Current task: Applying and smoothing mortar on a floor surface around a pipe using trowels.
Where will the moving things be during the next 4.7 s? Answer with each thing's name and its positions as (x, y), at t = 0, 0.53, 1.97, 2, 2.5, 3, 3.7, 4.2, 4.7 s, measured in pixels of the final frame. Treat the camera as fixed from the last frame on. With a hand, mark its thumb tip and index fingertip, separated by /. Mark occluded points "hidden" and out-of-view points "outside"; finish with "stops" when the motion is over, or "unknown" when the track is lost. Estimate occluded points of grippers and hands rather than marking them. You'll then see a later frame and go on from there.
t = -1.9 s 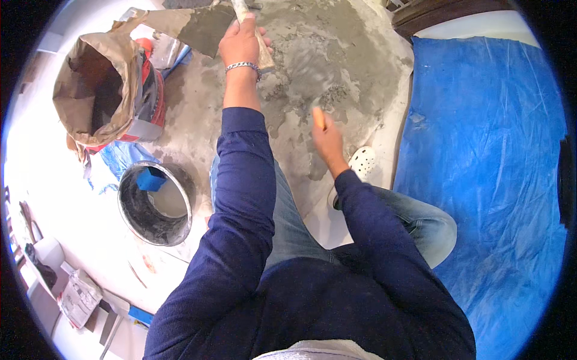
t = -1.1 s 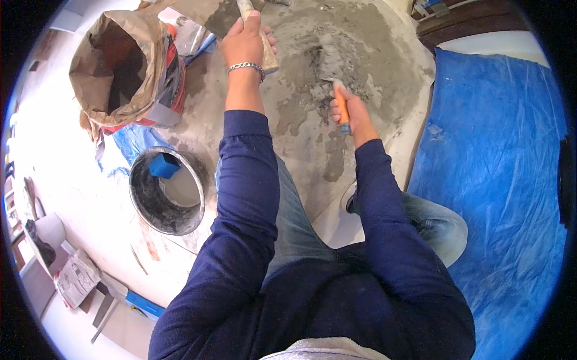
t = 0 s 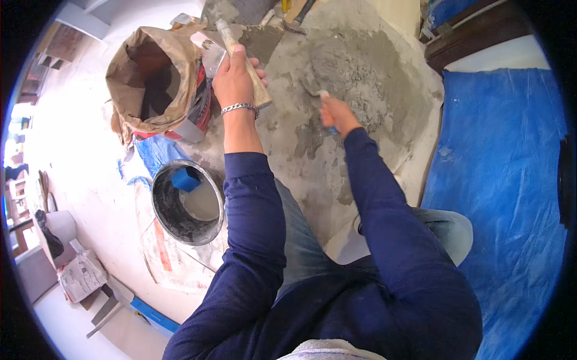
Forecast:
large trowel with wooden handle: (225, 32) (232, 29) (289, 28) (289, 27) (271, 30) (239, 51) (269, 56) (248, 51) (241, 85)
small trowel with orange handle: (322, 94) (291, 139) (317, 173) (324, 166) (381, 96) (366, 105) (303, 68) (346, 85) (385, 53)
pile of grey mortar: (353, 85) (361, 100) (361, 100) (361, 100) (386, 99) (398, 99) (366, 93) (391, 95) (374, 95)
left hand: (240, 45)/(247, 49) (246, 46)/(252, 51) (303, 39)/(304, 44) (299, 39)/(301, 45) (284, 55)/(276, 57) (251, 123)/(255, 134) (289, 127)/(263, 115) (270, 126)/(246, 113) (268, 169)/(241, 149)
right hand: (322, 94)/(322, 106) (291, 140)/(290, 151) (325, 172)/(328, 175) (329, 169)/(333, 170) (386, 98)/(392, 113) (370, 107)/(363, 121) (294, 70)/(291, 78) (346, 83)/(340, 91) (385, 55)/(387, 61)

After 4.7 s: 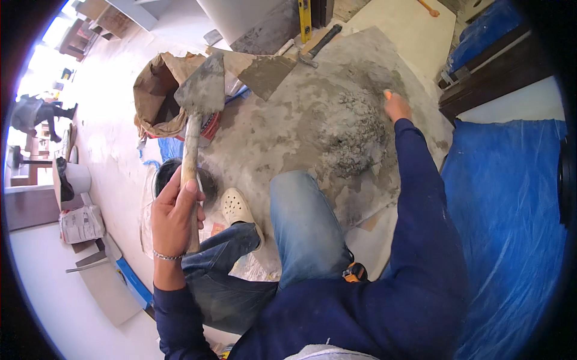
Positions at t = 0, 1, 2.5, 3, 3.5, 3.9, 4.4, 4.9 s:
large trowel with wooden handle: (193, 124) (201, 118) (207, 113) (195, 113) (227, 112) (204, 112) (198, 117) (212, 109)
small trowel with orange handle: (387, 93) (380, 132) (336, 149) (385, 194) (358, 148) (352, 152) (338, 175) (347, 145)
pile of grey mortar: (353, 135) (342, 138) (329, 135) (325, 137) (312, 133) (316, 136) (320, 137) (326, 131)
left hand: (193, 181)/(192, 165) (201, 173)/(203, 158) (207, 165)/(205, 149) (192, 165)/(193, 152) (231, 151)/(233, 146) (205, 158)/(209, 148) (196, 167)/(196, 155) (208, 160)/(208, 145)
right hand: (386, 95)/(389, 101) (383, 143)/(380, 137) (339, 170)/(346, 161) (375, 212)/(378, 213) (354, 163)/(355, 163) (355, 177)/(359, 169) (329, 193)/(335, 199) (343, 164)/(351, 160)

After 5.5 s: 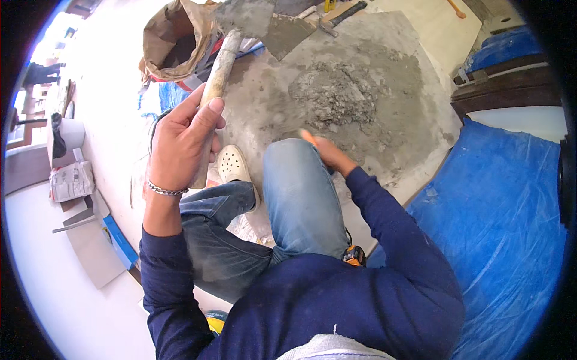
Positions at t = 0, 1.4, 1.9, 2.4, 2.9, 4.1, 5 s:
large trowel with wooden handle: (230, 45) (249, 37) (210, 47) (227, 45) (229, 45) (223, 55) (212, 60)
small trowel with orange handle: (305, 134) (347, 110) (356, 108) (349, 81) (362, 92) (407, 120) (395, 114)
pile of grey mortar: (335, 94) (354, 93) (354, 95) (367, 102) (375, 103) (365, 103) (360, 106)
left hand: (221, 100)/(218, 88) (236, 89)/(234, 77) (203, 100)/(205, 87) (212, 100)/(214, 88) (215, 98)/(216, 87) (211, 112)/(210, 96) (201, 119)/(200, 105)
right hand: (305, 141)/(308, 148) (348, 116)/(350, 129) (353, 108)/(347, 119) (342, 85)/(340, 93) (364, 94)/(357, 100) (404, 138)/(408, 132) (406, 133)/(407, 126)

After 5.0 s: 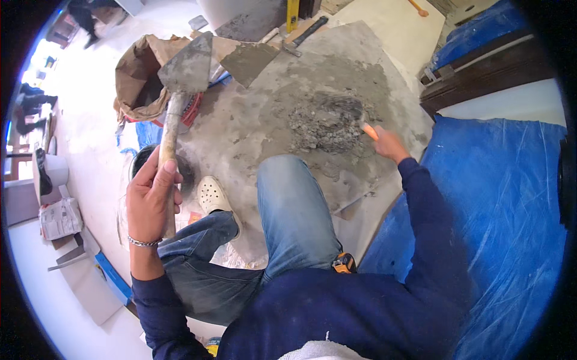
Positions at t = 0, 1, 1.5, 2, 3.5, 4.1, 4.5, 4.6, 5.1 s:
large trowel with wooden handle: (176, 104) (216, 80) (202, 85) hidden (297, 116) (299, 131) (297, 119) (274, 116) (272, 125)
small trowel with orange handle: (363, 125) (329, 141) (396, 123) (373, 185) (334, 137) (352, 122) (343, 128) (335, 131) (330, 145)
pile of grey mortar: (328, 123) (327, 122) (330, 123) (319, 125) (312, 133) (317, 128) (310, 132) (297, 127) (299, 131)
left hand: (172, 162)/(171, 147) (201, 140)/(202, 121) (191, 138)/(191, 123) unknown
right hand: (376, 143)/(376, 136) (330, 166)/(333, 156) (387, 139)/(390, 137) (364, 203)/(369, 199) (332, 147)/(337, 150) (345, 131)/(347, 135) (343, 137)/(341, 141) (339, 146)/(336, 150) (348, 167)/(348, 155)

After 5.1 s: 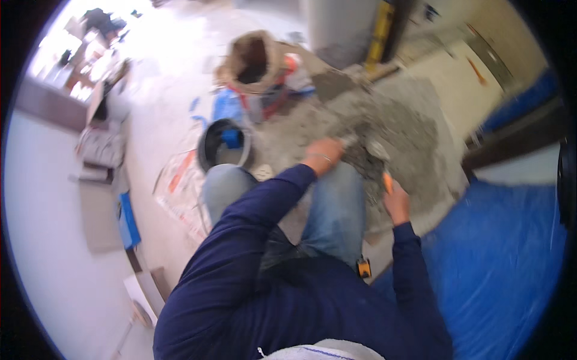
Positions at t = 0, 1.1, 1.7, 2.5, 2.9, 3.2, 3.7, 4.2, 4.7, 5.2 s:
large trowel with wooden handle: (350, 140) (341, 136) (337, 105) (331, 103) (338, 103) (345, 102) (355, 97) (349, 92) (345, 97) (343, 96)
small trowel with orange handle: (386, 173) (406, 187) (380, 163) (386, 228) (372, 184) (388, 172) (388, 166) (389, 159) (357, 134) (402, 165)
pile of grey mortar: (367, 153) (374, 153) (365, 151) (366, 152) (369, 147) (371, 144) (377, 145) (373, 140) (383, 149) (382, 147)
left hand: (348, 154)/(343, 152) (333, 145)/(334, 134) (321, 127)/(312, 116) (314, 127)/(305, 116) (324, 124)/(313, 114) (329, 124)/(320, 113) (333, 124)/(322, 112) (331, 118)/(322, 107) (323, 124)/(313, 112) (325, 120)/(315, 108)
right hand: (394, 195)/(397, 186) (400, 197)/(399, 202) (373, 170)/(375, 175) (385, 228)/(391, 231) (371, 189)/(378, 197) (385, 177)/(381, 192) (341, 183)/(342, 183) (391, 162)/(384, 165) (347, 134)/(346, 139) (406, 172)/(398, 172)

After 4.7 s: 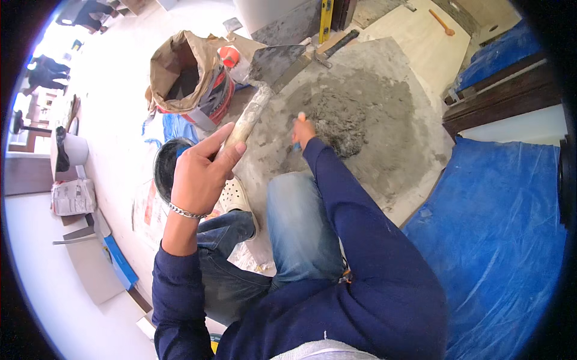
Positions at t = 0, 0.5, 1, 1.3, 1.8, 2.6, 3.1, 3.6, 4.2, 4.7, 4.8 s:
large trowel with wooden handle: (260, 97) (256, 96) (286, 88) (289, 90) (259, 102) (284, 83) (264, 99) (267, 97) (228, 121) (244, 104) (246, 101)
small trowel with orange handle: (301, 116) (362, 142) (364, 161) (368, 166) (385, 121) (386, 170) (350, 139) (377, 157) (388, 117) (378, 191) (385, 178)
pile of grey mortar: (335, 124) (333, 128) (336, 129) (339, 130) (345, 128) (340, 134) (326, 134) (329, 133) (328, 137) (321, 139) (321, 135)
left hand: (239, 147)/(226, 131) (240, 142)/(227, 125) (267, 134)/(252, 117) (266, 136)/(254, 116) (242, 153)/(228, 134) (258, 133)/(245, 114) (248, 140)/(236, 122) (245, 146)/(233, 128) (216, 169)/(208, 155) (226, 153)/(215, 133) (230, 148)/(221, 128)
right hand: (289, 120)/(291, 126) (368, 148)/(359, 152) (363, 170)/(352, 179) (363, 172)/(368, 177) (386, 126)/(391, 129) (375, 185)/(381, 182) (346, 158)/(352, 157) (370, 168)/(377, 166) (397, 132)/(398, 130) (381, 206)/(385, 199) (387, 194)/(391, 191)

